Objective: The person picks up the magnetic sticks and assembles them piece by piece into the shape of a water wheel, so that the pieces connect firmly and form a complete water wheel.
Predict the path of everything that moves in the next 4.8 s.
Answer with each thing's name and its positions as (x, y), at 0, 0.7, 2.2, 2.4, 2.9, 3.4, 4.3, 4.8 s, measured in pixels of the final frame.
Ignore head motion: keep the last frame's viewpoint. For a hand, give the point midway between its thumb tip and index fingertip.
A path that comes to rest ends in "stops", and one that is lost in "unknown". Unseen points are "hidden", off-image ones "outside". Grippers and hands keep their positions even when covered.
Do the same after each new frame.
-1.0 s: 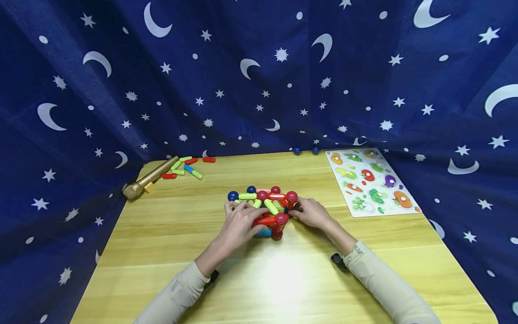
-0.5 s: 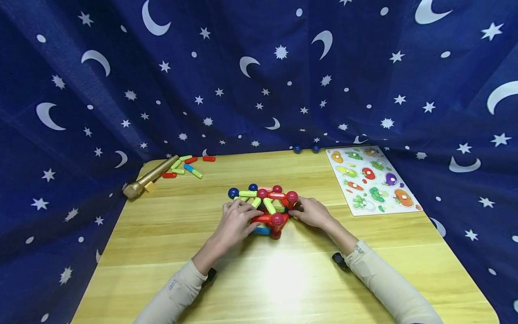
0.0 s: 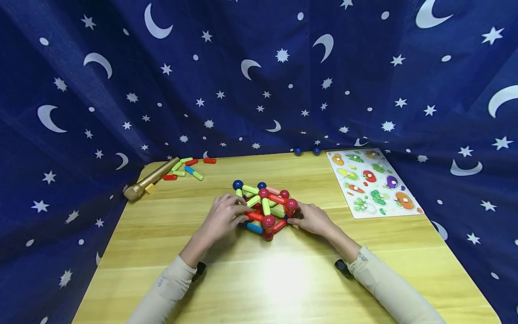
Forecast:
magnetic stick-and-ball wheel structure: (264, 211) (266, 211) (266, 212) (266, 213) (266, 213) (265, 210) (261, 221) (263, 219)
lime green magnetic stick: (198, 176) hidden (289, 207) (288, 206) (287, 207) (282, 211) (285, 216) (286, 214)
left hand: (253, 212) (201, 180) (292, 213) (293, 212) (292, 213) (242, 179) (235, 207) (236, 205)
right hand: (295, 219) (296, 221) (295, 218) (296, 218) (296, 219) (296, 217) (296, 207) (297, 205)

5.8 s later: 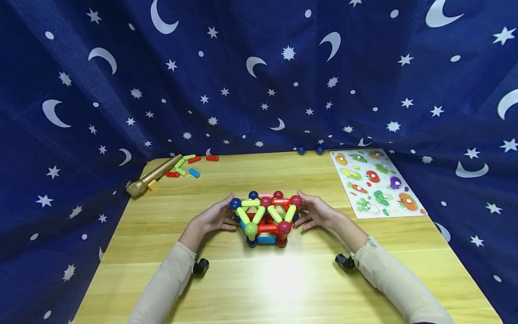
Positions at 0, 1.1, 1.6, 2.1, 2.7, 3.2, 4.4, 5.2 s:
lime green magnetic stick: (291, 213) (294, 220) (294, 225) (297, 233) (294, 238) (293, 241) hidden hidden
light blue magnetic stick: (194, 173) (194, 173) (194, 173) (194, 173) (194, 173) (194, 173) hidden (250, 212)
left hand: (242, 199) (243, 203) (242, 208) (244, 213) (245, 218) (245, 213) (200, 177) (256, 215)

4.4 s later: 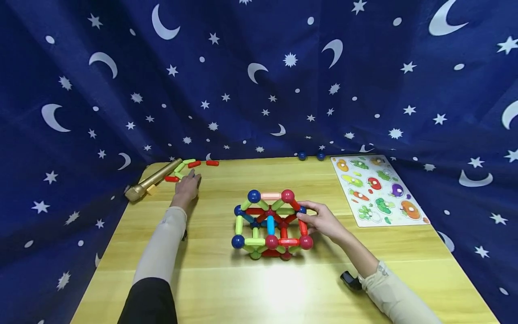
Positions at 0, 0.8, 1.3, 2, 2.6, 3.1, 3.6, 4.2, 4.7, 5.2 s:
light blue magnetic stick: hidden (250, 220) (261, 235) stops
dark blue magnetic ball: (321, 157) (321, 157) (321, 157) (318, 154) (316, 179) (305, 173) (248, 229) stops
left hand: (200, 182) (256, 222) (269, 240) (268, 240) (240, 207) (245, 206) (246, 205) (244, 204) (192, 176) (178, 181)
right hand: (303, 211) (302, 211) (302, 210) (325, 155) (321, 178) (307, 176) (252, 232) (285, 202) (303, 206) (303, 206)

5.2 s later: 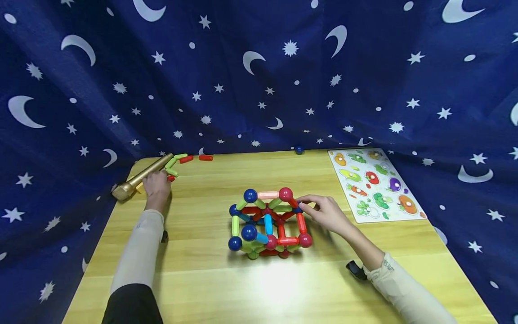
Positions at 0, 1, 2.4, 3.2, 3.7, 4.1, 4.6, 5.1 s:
light blue magnetic stick: (262, 238) hidden hidden hidden hidden hidden hidden (245, 215)
dark blue magnetic ball: (249, 232) (249, 232) hidden hidden hidden hidden hidden (229, 213)
red magnetic stick: (171, 178) (284, 237) (278, 235) stops
left hand: (169, 179) (288, 237) (264, 233) (264, 228) (264, 229) (263, 232) (262, 232) (243, 220)

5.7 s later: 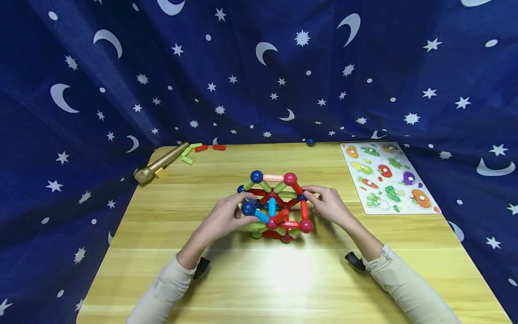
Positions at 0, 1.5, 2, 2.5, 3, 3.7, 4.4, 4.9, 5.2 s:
dark blue magnetic ball: (311, 141) (311, 141) (311, 141) (311, 141) (311, 141) (309, 143) (321, 174) (295, 209) (296, 209)
right hand: (308, 192) (308, 191) (309, 191) (309, 191) (308, 184) (316, 143) (322, 176) (301, 215) (301, 216)

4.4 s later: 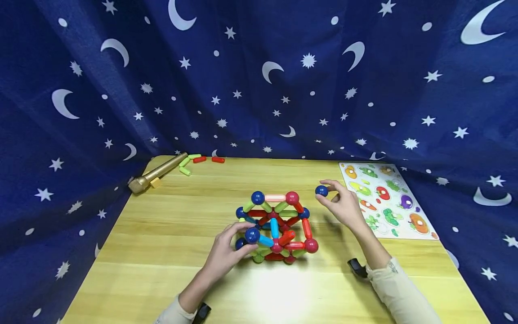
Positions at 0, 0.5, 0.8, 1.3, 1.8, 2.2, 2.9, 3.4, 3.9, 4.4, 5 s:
dark blue magnetic ball: (252, 235) (257, 233) (260, 232) (255, 233) (264, 231) stops
dark blue magnetic ball: (322, 192) (298, 229) (298, 229) (300, 230) (301, 229) (303, 229) (303, 228) (304, 229) (304, 230) (304, 232) (308, 233)
lime green magnetic stick: (185, 170) (185, 170) (185, 170) (185, 170) (188, 172) (190, 173) (232, 230) (245, 237) (253, 238) stops
left hand: (262, 239) (266, 237) (269, 236) (265, 238) (199, 175) (190, 174) (239, 232) (254, 243) (257, 240) (196, 170) (191, 173)
right hand: (323, 193) (302, 235) (302, 236) (306, 237) (306, 236) (306, 237) (303, 235) (305, 233) (306, 235) (309, 234) (313, 237)

